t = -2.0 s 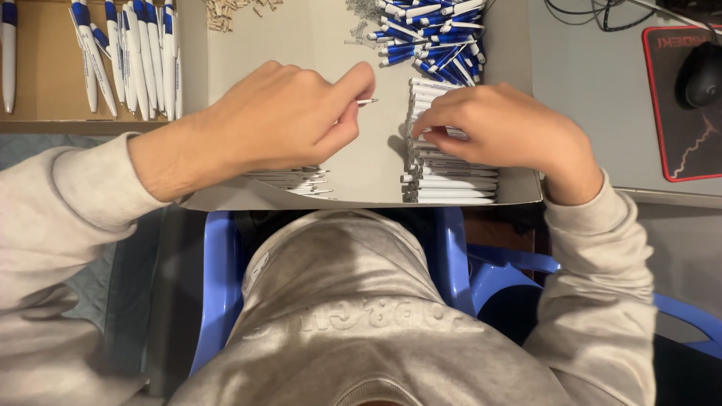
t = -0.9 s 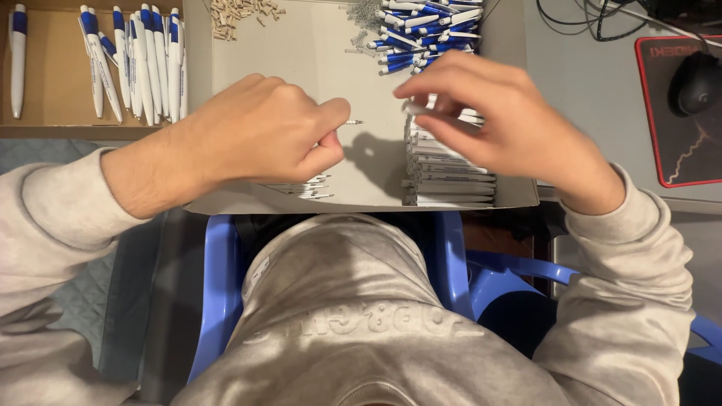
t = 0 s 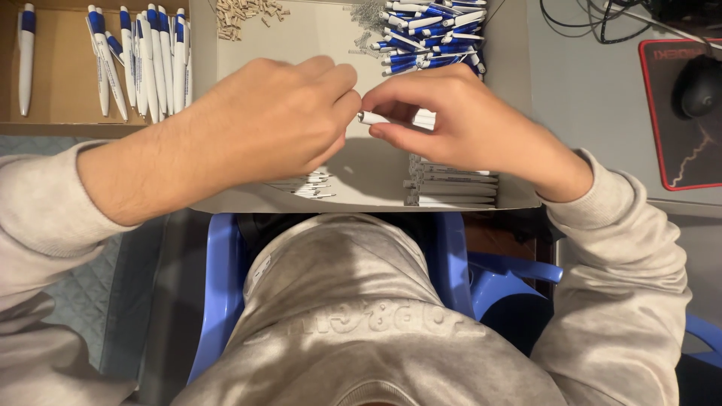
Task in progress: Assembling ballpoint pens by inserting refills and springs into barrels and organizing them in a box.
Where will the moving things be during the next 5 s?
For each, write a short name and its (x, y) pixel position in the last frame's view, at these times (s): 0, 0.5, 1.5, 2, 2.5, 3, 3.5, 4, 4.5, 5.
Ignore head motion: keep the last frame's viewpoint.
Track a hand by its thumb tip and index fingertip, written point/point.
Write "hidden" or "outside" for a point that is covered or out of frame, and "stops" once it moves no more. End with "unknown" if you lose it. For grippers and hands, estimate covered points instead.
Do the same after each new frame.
white pen barrel: (397, 118) (372, 122) (368, 138) (364, 141) (365, 139) (365, 139) (366, 139) stops
small beige plastic pen insert: hidden hidden hidden hidden (348, 50) (359, 131) (366, 136) hidden hidden hidden
left hand: (343, 126)/(329, 111) (358, 48)/(364, 51) unknown
right hand: (373, 128)/(363, 116) (364, 127)/(363, 115) (363, 152)/(364, 141) (361, 152)/(349, 154) (362, 155)/(353, 155) (363, 155)/(355, 155) (363, 156)/(355, 155) (364, 155)/(356, 156) (364, 156)/(356, 155) (379, 150)/(367, 136)

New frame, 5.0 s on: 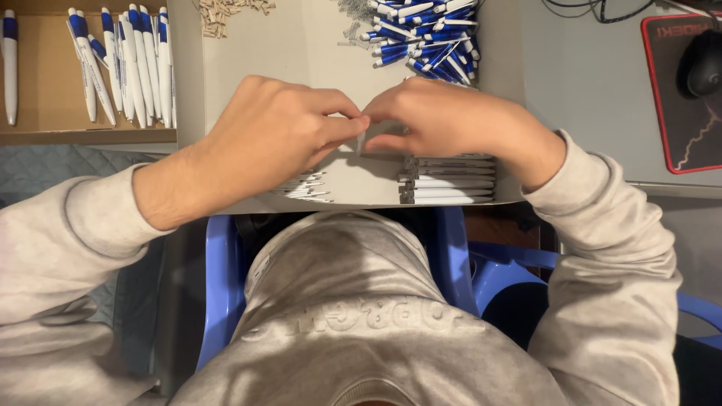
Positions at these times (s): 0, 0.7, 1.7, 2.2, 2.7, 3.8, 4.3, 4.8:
white pen barrel: (361, 139) (357, 133) (359, 130) (330, 100) (283, 125) (321, 146) (329, 149) (333, 146)
small beige plastic pen insert: hidden (357, 120) (363, 121) (342, 87) (331, 112) hidden hidden hidden
left hand: (344, 136)/(355, 132) (356, 136)/(356, 122) (357, 136)/(358, 118) (324, 112)/(329, 92) (295, 127)/(308, 102) (333, 149)/(344, 130) (335, 150)/(352, 135) (355, 142)/(360, 138)
right hand: (372, 145)/(359, 131) (450, 21)/(446, 21) (453, 26)/(447, 28) (460, 29)/(454, 28) unknown

